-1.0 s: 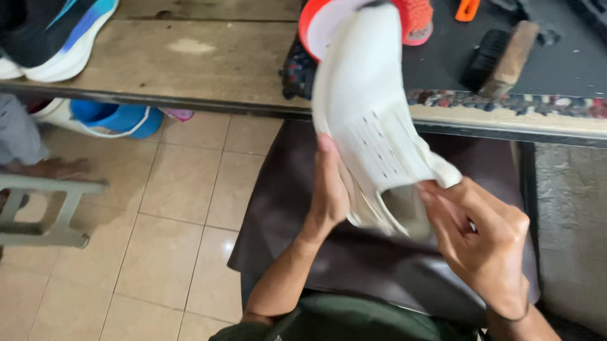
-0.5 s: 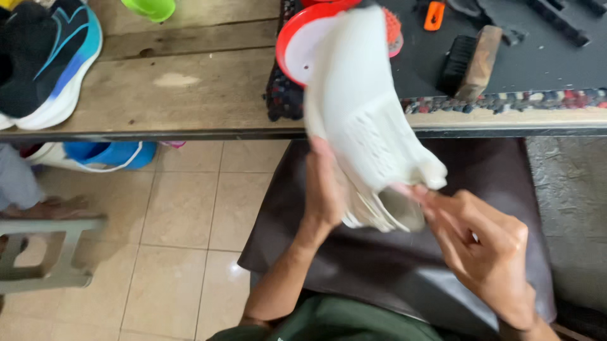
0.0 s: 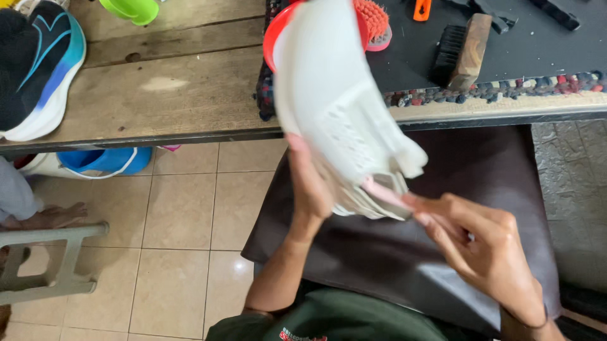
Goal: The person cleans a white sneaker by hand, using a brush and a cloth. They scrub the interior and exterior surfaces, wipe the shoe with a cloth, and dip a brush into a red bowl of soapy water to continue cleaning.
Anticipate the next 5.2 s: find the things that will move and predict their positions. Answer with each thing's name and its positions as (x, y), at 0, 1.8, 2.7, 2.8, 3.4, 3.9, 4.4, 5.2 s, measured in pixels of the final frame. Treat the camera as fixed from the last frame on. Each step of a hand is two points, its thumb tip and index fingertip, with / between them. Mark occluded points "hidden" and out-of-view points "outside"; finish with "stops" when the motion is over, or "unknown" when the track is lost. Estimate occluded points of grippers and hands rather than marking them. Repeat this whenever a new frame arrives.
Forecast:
white sneaker: (340, 112) (227, 107) (227, 103) (224, 104) (217, 117) (215, 118) (222, 116) (259, 128)
pink long-handled brush: (389, 196) hidden hidden hidden (381, 23) (363, 34) (375, 31) (340, 171)
left hand: (294, 141)/(325, 112) (174, 129)/(207, 81) (165, 120)/(222, 81) (171, 125)/(232, 87) (168, 123)/(221, 91) (160, 126)/(211, 89) (162, 122)/(212, 79) (208, 170)/(229, 113)

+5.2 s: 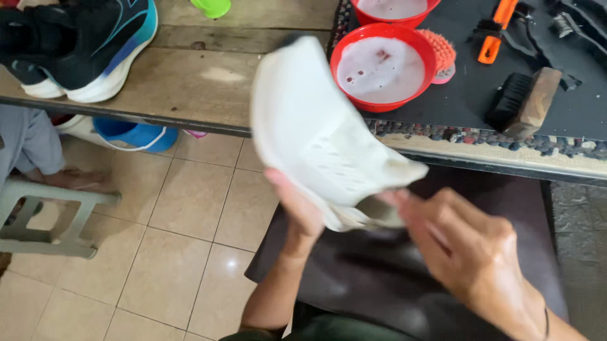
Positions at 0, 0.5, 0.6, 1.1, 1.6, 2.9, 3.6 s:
white sneaker: (322, 140) (362, 156) (346, 135) (361, 130) (441, 138) (286, 114) (325, 105)
pink long-handled brush: (396, 198) (422, 221) (405, 216) (406, 205) (484, 200) (438, 223) (393, 177)
left hand: (270, 171)/(294, 120) (311, 181)/(329, 139) (301, 168)/(320, 127) (326, 136)/(364, 122) (383, 142)/(420, 128) (229, 135)/(270, 82) (277, 146)/(310, 96)
right hand: (414, 206)/(412, 203) (440, 231)/(436, 230) (426, 242)/(428, 232) (442, 206)/(440, 209) (483, 191)/(481, 191) (475, 237)/(510, 296) (415, 187)/(406, 183)

